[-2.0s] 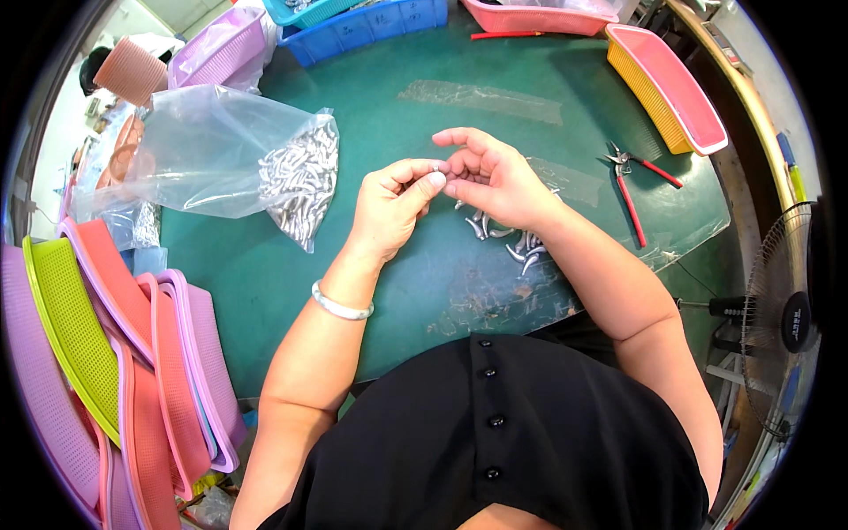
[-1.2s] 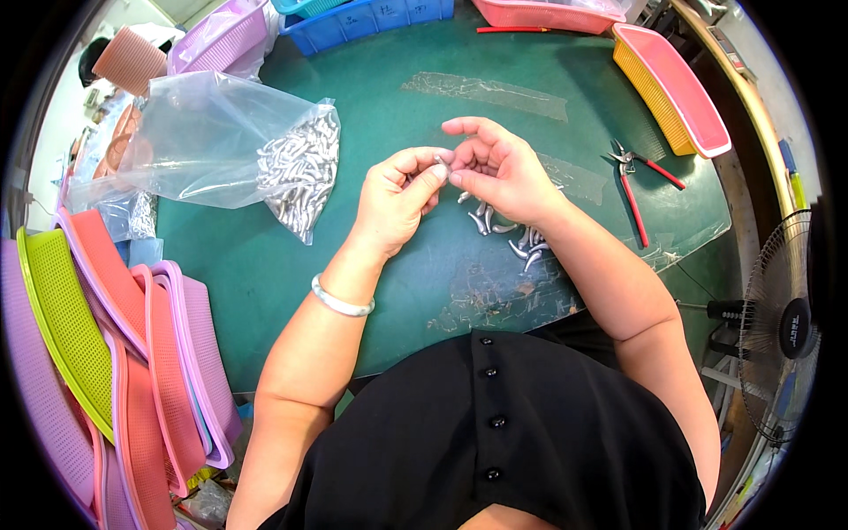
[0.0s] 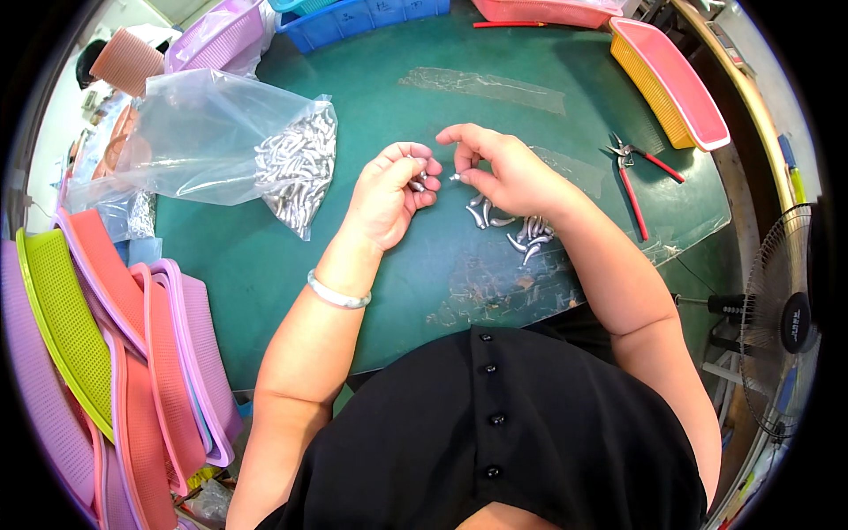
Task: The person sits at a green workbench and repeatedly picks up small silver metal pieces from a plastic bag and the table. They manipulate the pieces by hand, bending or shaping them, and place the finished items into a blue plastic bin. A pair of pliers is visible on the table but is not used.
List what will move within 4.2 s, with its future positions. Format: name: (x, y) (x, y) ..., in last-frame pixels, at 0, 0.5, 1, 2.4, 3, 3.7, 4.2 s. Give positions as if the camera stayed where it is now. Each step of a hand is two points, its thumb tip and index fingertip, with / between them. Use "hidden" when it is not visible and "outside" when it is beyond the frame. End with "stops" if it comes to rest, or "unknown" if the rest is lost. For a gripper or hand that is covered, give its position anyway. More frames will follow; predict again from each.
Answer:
bunch of small silver metal pieces: (417, 183) (429, 198) (436, 196) (424, 173) (431, 171) (425, 184) (436, 206)
left hand: (422, 157)/(428, 152) (445, 167)/(446, 171) (440, 166)/(450, 166) (448, 174)/(449, 164) (445, 170)/(456, 167) (422, 149)/(445, 154) (452, 170)/(465, 190)
right hand: (469, 175)/(444, 144) (458, 161)/(443, 125) (456, 174)/(441, 126) (464, 169)/(441, 130) (464, 167)/(444, 119) (487, 182)/(456, 150) (461, 159)/(446, 133)

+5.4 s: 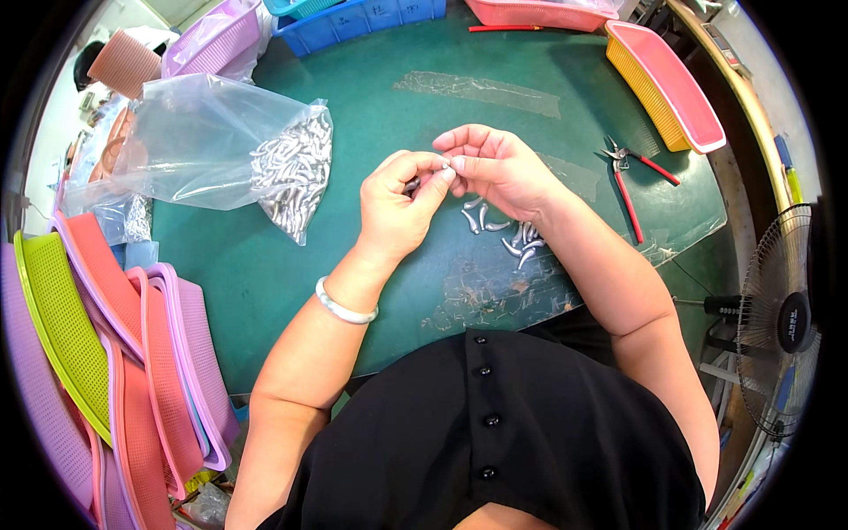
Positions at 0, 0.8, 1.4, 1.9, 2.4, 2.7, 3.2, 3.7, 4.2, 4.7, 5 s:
bunch of small silver metal pieces: (412, 185) (411, 185) (411, 185) (408, 193) (411, 187) (412, 189) (415, 205) (423, 215) hidden hidden hidden
curved silver metal piece: (447, 164) (453, 169) (448, 169) (435, 169) (427, 170) (418, 174) hidden hidden hidden hidden hidden
curved silver metal piece: (473, 203) (473, 203) (473, 203) (473, 203) (469, 206) (467, 207) (463, 198) (455, 174) (454, 171) (453, 171) (454, 181)
left hand: (446, 177)/(448, 168) (452, 180)/(453, 168) (444, 176)/(439, 172) (420, 160)/(424, 166) (413, 159)/(423, 160) (413, 164)/(422, 159) (435, 172)/(438, 173) (440, 173)/(452, 186) (441, 175)/(450, 177) (443, 177)/(452, 181) (446, 179)/(455, 185)
right hand: (455, 160)/(438, 145) (451, 163)/(436, 148) (451, 168)/(436, 153) (455, 165)/(435, 145) (481, 204)/(450, 184) (477, 202)/(448, 186) (476, 191)/(446, 167) (458, 183)/(436, 135) (459, 179)/(439, 135) stops

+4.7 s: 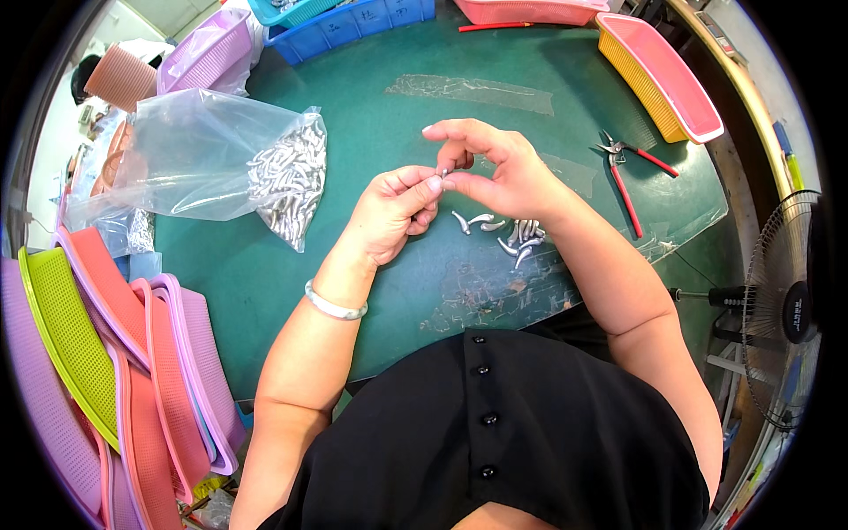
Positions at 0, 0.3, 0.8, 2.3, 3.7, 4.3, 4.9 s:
bunch of small silver metal pieces: hidden hidden (416, 214) hidden (408, 202) (413, 205) (406, 191)
curved silver metal piece: (444, 174) (446, 183) (444, 178) (402, 158) (433, 162) (436, 165) (438, 167)
curved silver metal piece: (461, 223) (461, 223) (461, 223) (456, 216) (455, 187) stops
left hand: (436, 180)/(446, 183) (439, 181)/(449, 187) (441, 179)/(451, 188) (394, 149)/(401, 158) (418, 170)/(416, 164) (424, 171)/(419, 168) (429, 174)/(421, 170)
right hand: (450, 180)/(429, 136) (453, 174)/(429, 133) (452, 165)/(432, 131) (469, 213)/(442, 188) (455, 162)/(442, 133) stops

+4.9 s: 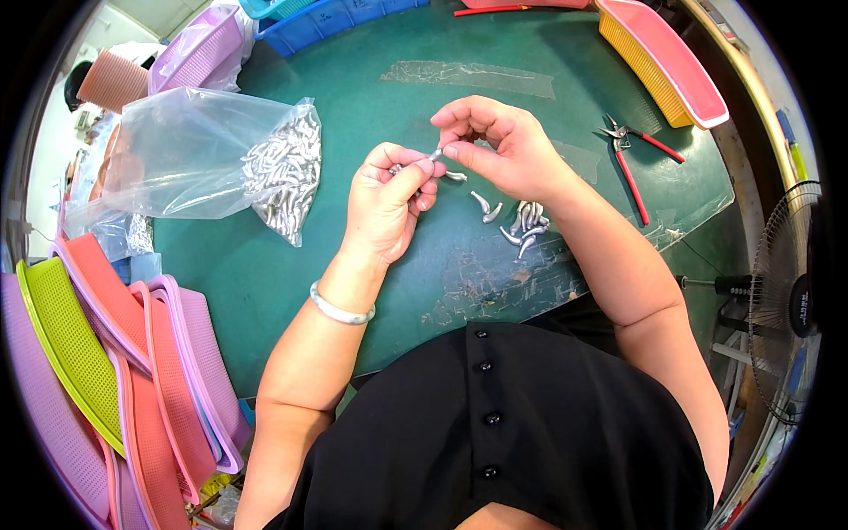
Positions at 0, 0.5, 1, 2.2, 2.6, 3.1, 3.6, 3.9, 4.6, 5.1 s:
bunch of small silver metal pieces: (403, 180) (396, 173) (392, 176) (391, 184) (414, 196) (410, 191) (402, 178) (405, 179) (417, 179) (418, 178)
curved silver metal piece: (456, 175) (456, 175) (456, 175) (448, 173) (438, 155) (430, 161) (434, 157) (437, 159) (474, 128) (456, 160)
left hand: (426, 162)/(417, 158) (428, 162)/(420, 157) (431, 165)/(424, 157) (388, 143)/(398, 150) (425, 156)/(428, 161) (417, 156)/(422, 156) (437, 165)/(436, 156) (433, 165)/(437, 155) (411, 163)/(424, 136) (404, 161)/(425, 134)
right hand: (449, 149)/(439, 124) (449, 149)/(438, 124) (449, 148)/(440, 123) (464, 172)/(438, 140) (454, 163)/(429, 124) (448, 168)/(426, 126) (447, 169)/(426, 119) (447, 168)/(425, 119) (463, 143)/(451, 124) (444, 174)/(420, 142)

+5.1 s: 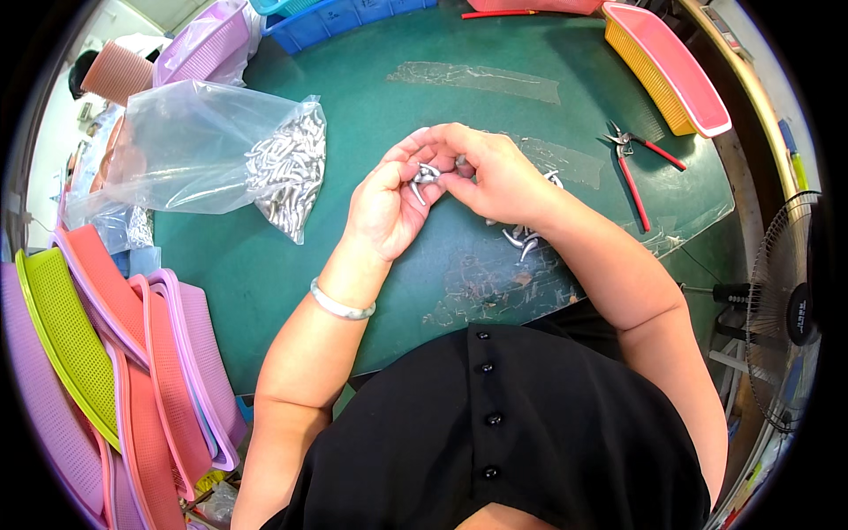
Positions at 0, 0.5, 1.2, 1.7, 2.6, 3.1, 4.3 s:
bunch of small silver metal pieces: (423, 179) (417, 194) (413, 195) (411, 195) (413, 195) (413, 195) hidden
curved silver metal piece: (461, 162) (473, 145) (472, 145) (469, 146) (466, 149) stops
left hand: (409, 162)/(430, 135) (422, 155)/(430, 150) (416, 150)/(430, 159) (417, 149)/(422, 164) (424, 149)/(421, 168) (423, 149)/(426, 169) (433, 150)/(426, 171)
right hand: (448, 175)/(425, 143) (450, 157)/(440, 125) (447, 157)/(437, 125) (448, 165)/(437, 124) (449, 163)/(433, 122) (447, 161)/(432, 126) (447, 164)/(430, 134)

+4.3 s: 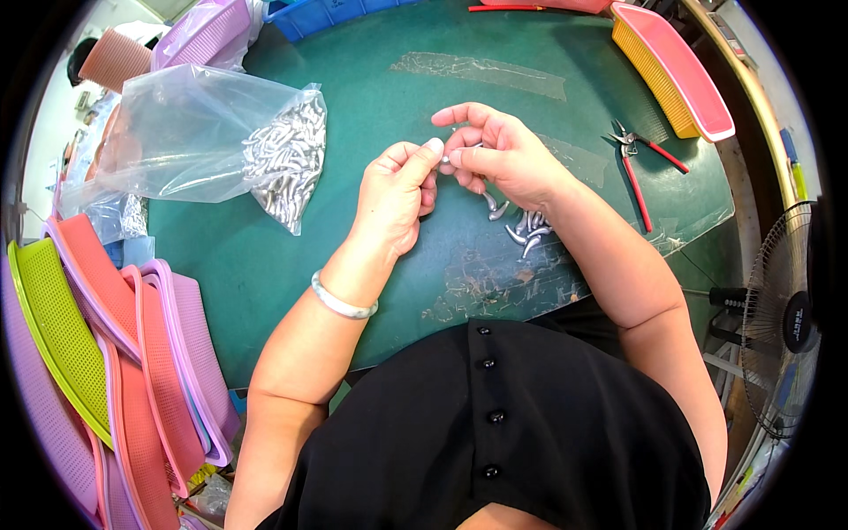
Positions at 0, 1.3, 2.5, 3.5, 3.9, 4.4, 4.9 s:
bunch of small silver metal pieces: hidden hidden (418, 168) (443, 192) (442, 191) (442, 210) (463, 239)
curved silver metal piece: (445, 159) (447, 162) hidden (482, 194) (490, 202) hidden hidden
left hand: (437, 141)/(430, 162) (443, 145)/(431, 166) (454, 156)/(446, 155) (491, 203)/(483, 185) (480, 190)/(480, 182) (457, 162)/(464, 179) (489, 204)/(491, 225)
right hand: (452, 156)/(434, 125) (455, 162)/(434, 130) (450, 170)/(437, 99) (494, 197)/(497, 145) (506, 214)/(503, 171) (512, 211)/(499, 185) (513, 226)/(506, 182)

